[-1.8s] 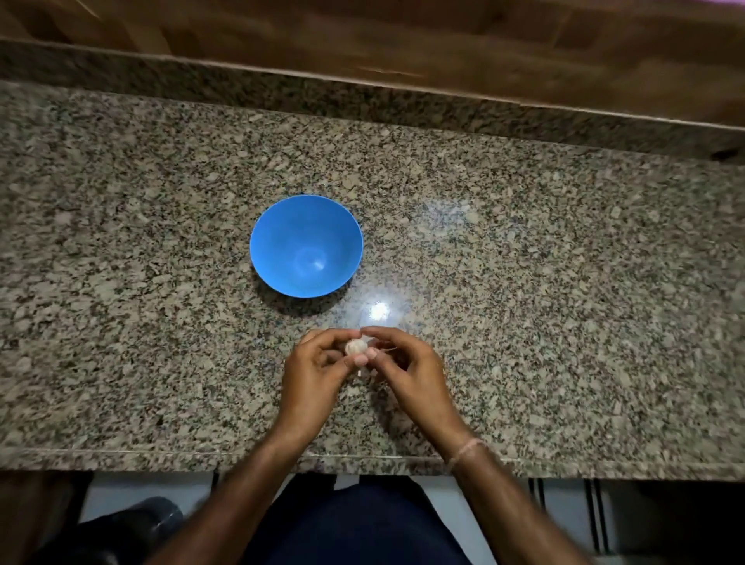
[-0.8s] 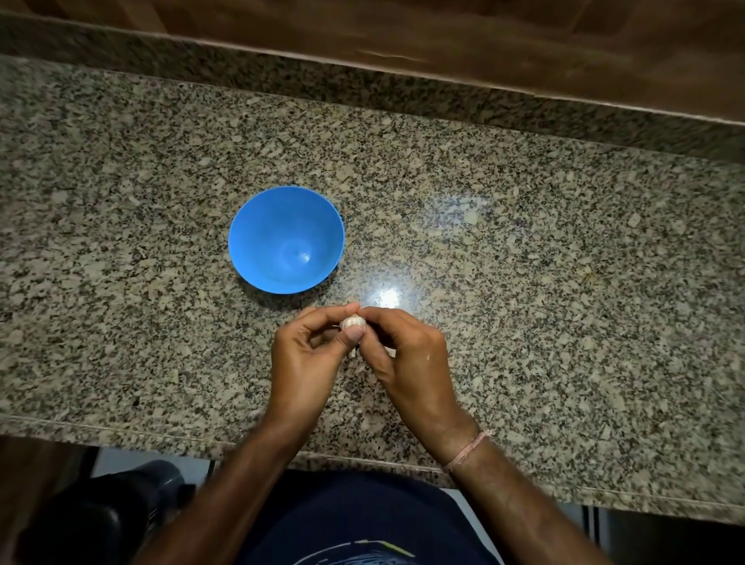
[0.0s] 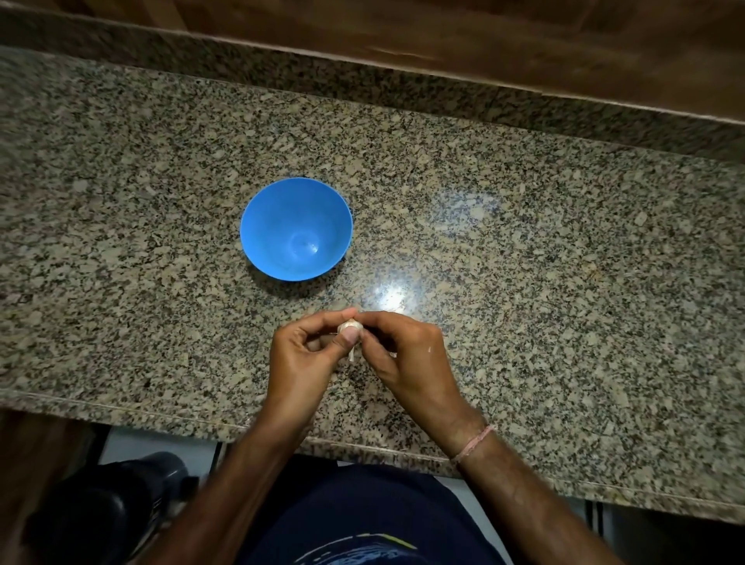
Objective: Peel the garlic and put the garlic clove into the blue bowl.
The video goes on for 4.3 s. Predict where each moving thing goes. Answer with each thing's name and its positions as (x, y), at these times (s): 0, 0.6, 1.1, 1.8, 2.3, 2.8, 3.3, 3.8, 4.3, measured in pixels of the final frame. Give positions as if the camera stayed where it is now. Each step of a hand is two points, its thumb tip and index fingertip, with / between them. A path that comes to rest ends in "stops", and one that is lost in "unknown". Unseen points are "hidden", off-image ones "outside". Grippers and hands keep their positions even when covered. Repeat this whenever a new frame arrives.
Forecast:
garlic bulb: (350, 330) (341, 332) (321, 342) (315, 354) (331, 325) stops
garlic clove: hidden hidden hidden hidden (359, 365) (356, 367) (338, 370) (340, 373) (346, 368)
left hand: (355, 332)/(354, 311) (344, 337)/(346, 316) (322, 347)/(325, 330) (315, 360)/(319, 343) (339, 348)/(328, 307) (335, 376)/(320, 360) (338, 358)/(339, 370) (342, 364)/(334, 381) (347, 357)/(342, 378)
right hand: (360, 328)/(356, 311) (346, 331)/(344, 321) (320, 343)/(320, 333) (325, 358)/(324, 349) (358, 365)/(361, 363) (362, 363)/(357, 363) (340, 377)/(342, 368) (342, 374)/(344, 382) (349, 371)/(352, 377)

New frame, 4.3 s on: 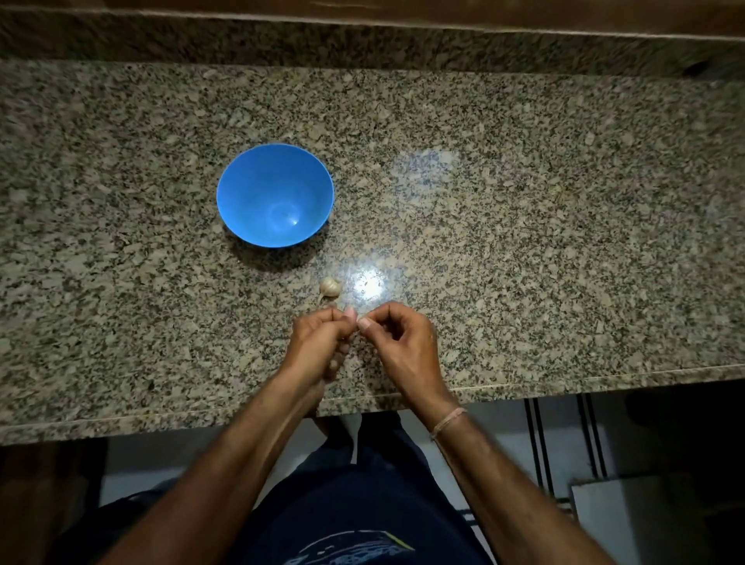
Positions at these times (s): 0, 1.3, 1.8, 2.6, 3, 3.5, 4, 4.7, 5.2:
left hand: (355, 311)/(355, 330) (355, 305)/(359, 328) (360, 301)/(358, 332) (364, 313)/(364, 315) (363, 313)/(366, 312) (358, 306)/(363, 320) (362, 315)/(367, 319) (347, 305)/(352, 322) (360, 313)/(367, 312)
right hand: (362, 322)/(365, 327) (368, 320)/(369, 327) (367, 311)/(371, 333) (371, 313)/(370, 327) (373, 311)/(371, 327) (373, 317)/(379, 333) (374, 318)/(382, 334) (374, 321)/(377, 328) (379, 314)/(376, 322)

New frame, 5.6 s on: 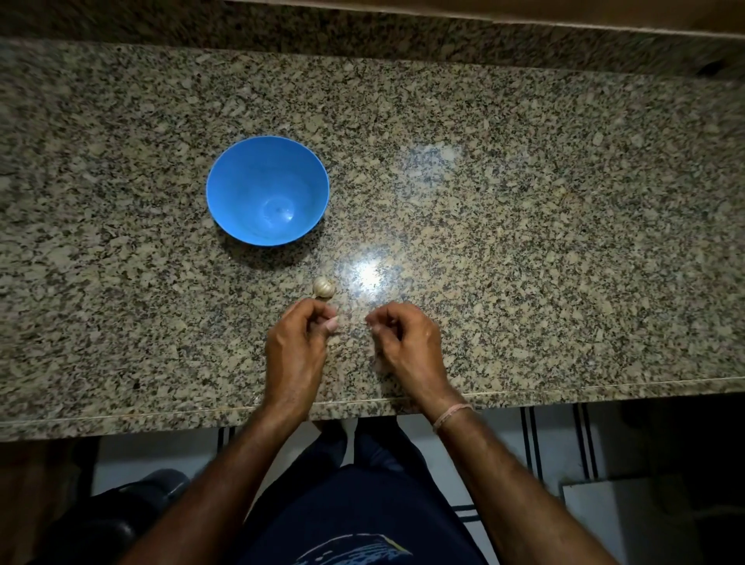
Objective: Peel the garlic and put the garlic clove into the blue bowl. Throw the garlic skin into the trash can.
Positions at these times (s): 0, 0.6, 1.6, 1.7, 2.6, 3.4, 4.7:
papery garlic skin: (370, 324) hidden hidden hidden (361, 317) outside hidden
left hand: (332, 319)/(335, 317) (365, 320)/(352, 301) (338, 341)/(339, 342) (339, 342)/(340, 345) (337, 344)/(337, 346) outside outside
right hand: (377, 319)/(372, 322) (392, 335)/(395, 311) (404, 309)/(393, 295) (399, 320)/(390, 307) (367, 306)/(367, 312) outside outside

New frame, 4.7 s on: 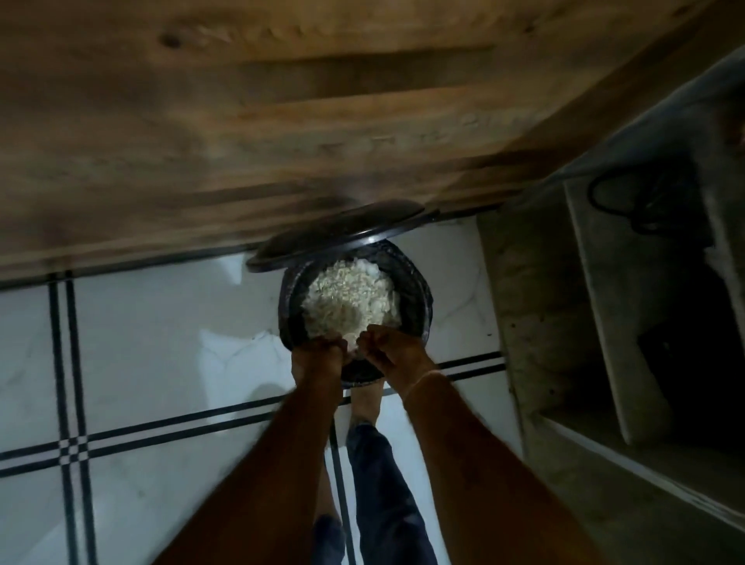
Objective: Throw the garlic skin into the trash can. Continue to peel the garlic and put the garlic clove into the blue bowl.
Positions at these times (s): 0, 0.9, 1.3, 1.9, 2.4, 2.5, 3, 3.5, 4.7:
left hand: (353, 344)/(338, 340) outside/(627, 523) unknown
right hand: (374, 342)/(363, 337) outside unknown

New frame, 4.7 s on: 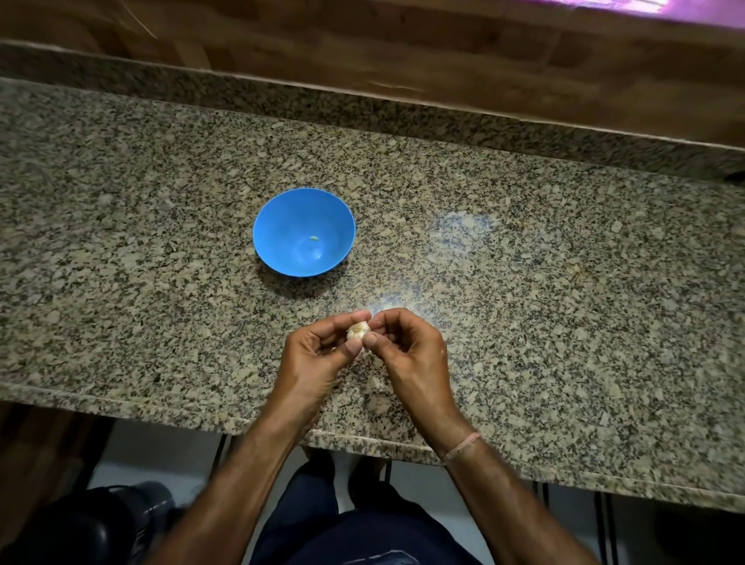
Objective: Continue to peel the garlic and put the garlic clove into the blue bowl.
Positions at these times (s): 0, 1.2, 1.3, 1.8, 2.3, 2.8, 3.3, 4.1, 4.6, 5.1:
garlic bulb: (357, 332) (352, 344) (351, 344) (352, 345) (351, 346) (354, 349) (359, 350) (339, 329) stops
garlic clove: hidden hidden hidden hidden hidden hidden hidden (366, 357) (350, 366) (351, 370)
left hand: (364, 341)/(364, 313) (358, 352)/(358, 326) (358, 351)/(359, 326) (360, 351)/(358, 327) (362, 348)/(358, 326) (360, 357)/(360, 332) (366, 356)/(364, 334) (362, 350)/(360, 348) (351, 363)/(349, 365) (349, 367)/(347, 366)
right hand: (366, 334)/(371, 328) (357, 347)/(362, 344) (356, 347)/(361, 344) (358, 347)/(362, 344) (357, 347)/(363, 345) (363, 352)/(366, 350) (370, 347)/(370, 346) (371, 359)/(372, 355) (369, 368)/(369, 368) (371, 366)/(368, 376)

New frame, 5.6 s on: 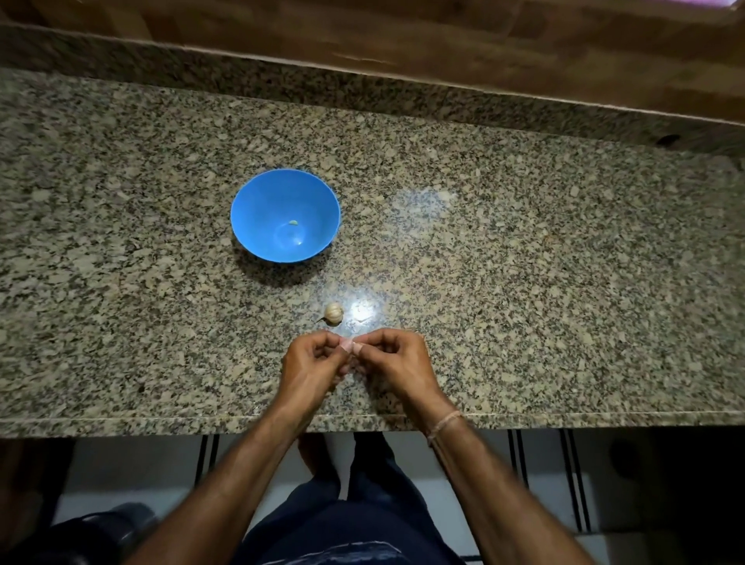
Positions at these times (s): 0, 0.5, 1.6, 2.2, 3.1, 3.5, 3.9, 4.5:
garlic clove: (352, 346) (360, 345) (363, 342) (368, 344) (367, 341) stops
left hand: (349, 343)/(352, 350) (356, 340)/(358, 350) (354, 331)/(358, 349) (365, 336)/(369, 353) (364, 332)/(364, 346) (364, 335)/(362, 347) (368, 329)/(367, 346) (367, 331)/(369, 341)
right hand: (355, 346)/(357, 346) (368, 345)/(372, 349) (373, 339)/(369, 340) (373, 342)/(376, 344) (372, 339)/(373, 355) (372, 340)/(371, 352) (375, 330)/(380, 353) (378, 327)/(381, 352)

